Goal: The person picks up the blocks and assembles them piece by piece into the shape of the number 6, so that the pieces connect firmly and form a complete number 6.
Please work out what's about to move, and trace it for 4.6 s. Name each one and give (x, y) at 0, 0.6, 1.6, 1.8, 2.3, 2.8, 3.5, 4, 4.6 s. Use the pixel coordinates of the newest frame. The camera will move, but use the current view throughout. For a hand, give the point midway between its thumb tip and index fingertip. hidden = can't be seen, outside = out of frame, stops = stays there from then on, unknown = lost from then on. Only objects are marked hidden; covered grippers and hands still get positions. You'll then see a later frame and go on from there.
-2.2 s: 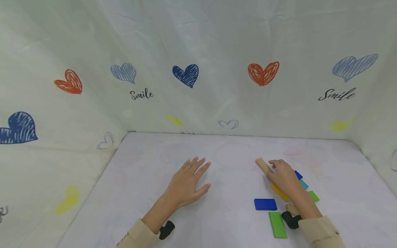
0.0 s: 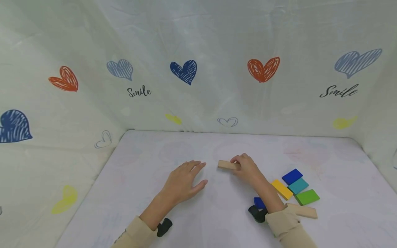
plain wooden block: (228, 165) (215, 174) (215, 176) (215, 176) (216, 175) (215, 173) (205, 170) stops
left hand: (204, 174) (203, 175) (206, 175) (208, 175) (214, 176) (211, 175) (204, 170) stops
right hand: (232, 169) (218, 176) (231, 173) (239, 177) (254, 187) (259, 199) (259, 203) (258, 206) (256, 203)

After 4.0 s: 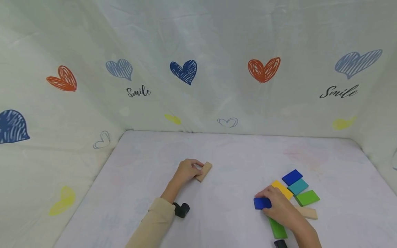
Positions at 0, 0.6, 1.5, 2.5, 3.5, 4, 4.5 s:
dark blue block: (263, 203) (261, 200) (246, 177) (233, 161) (218, 157) stops
right hand: (258, 207) (256, 204) (245, 175) (234, 156) (221, 156) stops

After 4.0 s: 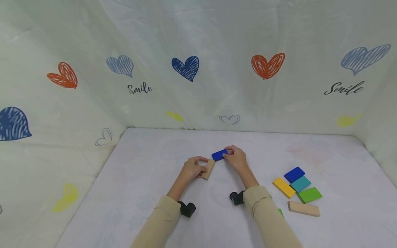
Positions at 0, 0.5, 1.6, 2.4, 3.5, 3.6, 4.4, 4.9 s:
right hand: (224, 153) (224, 153) (226, 153) (250, 177) (286, 187) (286, 187) (285, 192) (286, 192)

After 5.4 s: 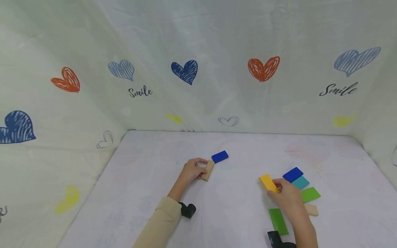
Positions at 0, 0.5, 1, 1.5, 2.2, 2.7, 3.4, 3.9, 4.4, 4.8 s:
yellow block: (269, 185) (250, 187) (232, 191) (220, 192) (211, 191) (205, 193) stops
right hand: (271, 189) (250, 190) (231, 192) (216, 192) (207, 192) stops

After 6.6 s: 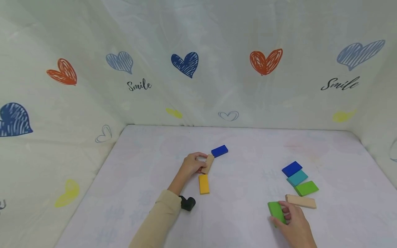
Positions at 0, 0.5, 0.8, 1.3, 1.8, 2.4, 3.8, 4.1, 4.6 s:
green block: (277, 212) (277, 213) (275, 212) (268, 209) (252, 207) (239, 207) (210, 210) (209, 209) (208, 206)
right hand: (275, 213) (277, 217) (277, 217) (269, 215) (253, 212) (239, 212) (209, 211) (209, 209) (208, 204)

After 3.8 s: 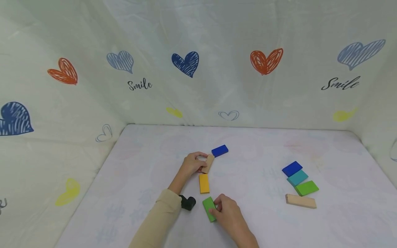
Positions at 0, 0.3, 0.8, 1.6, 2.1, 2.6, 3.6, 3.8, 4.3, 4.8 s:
right hand: (209, 210) (209, 208) (208, 203) (209, 201) (213, 201) (238, 195) (308, 199) (312, 203) (306, 204) (303, 205)

